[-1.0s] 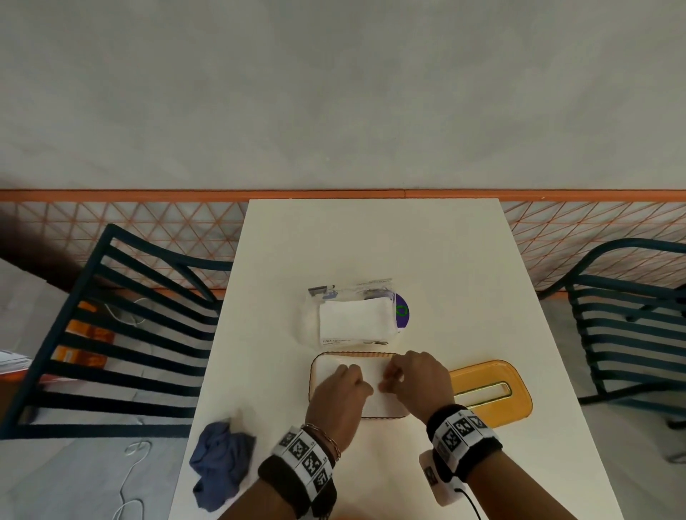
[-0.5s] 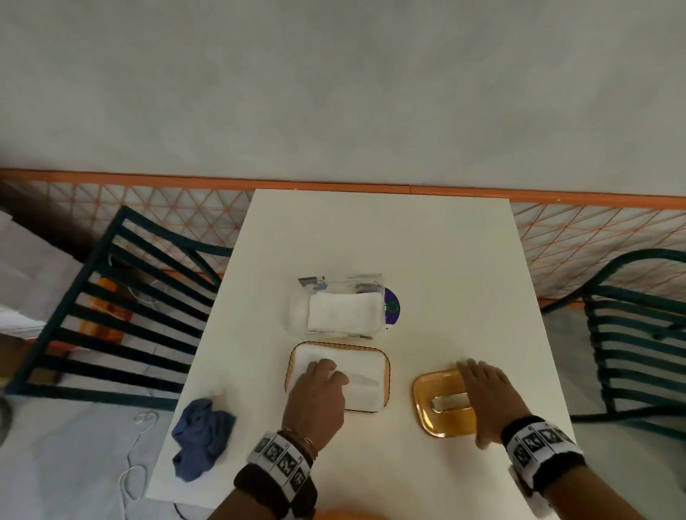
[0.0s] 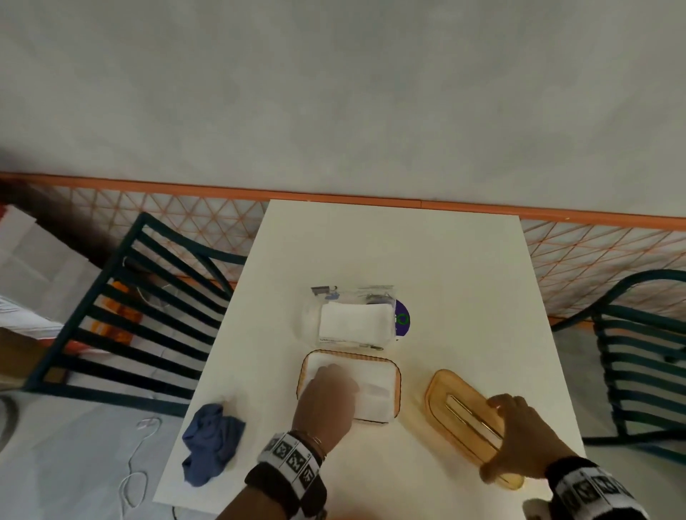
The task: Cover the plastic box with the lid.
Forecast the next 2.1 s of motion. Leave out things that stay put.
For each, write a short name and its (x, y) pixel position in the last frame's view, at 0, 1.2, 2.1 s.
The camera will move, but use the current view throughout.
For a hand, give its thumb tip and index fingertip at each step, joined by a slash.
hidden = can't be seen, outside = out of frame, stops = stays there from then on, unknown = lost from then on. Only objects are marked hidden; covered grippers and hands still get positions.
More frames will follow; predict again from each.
orange slotted plastic lid: (475, 427) (327, 380) (337, 382)
left hand: (357, 392)/(362, 383) (288, 370)/(294, 365) (329, 385)/(336, 369)
right hand: (481, 485)/(484, 402) (348, 431)/(356, 352) (363, 403)/(360, 395)

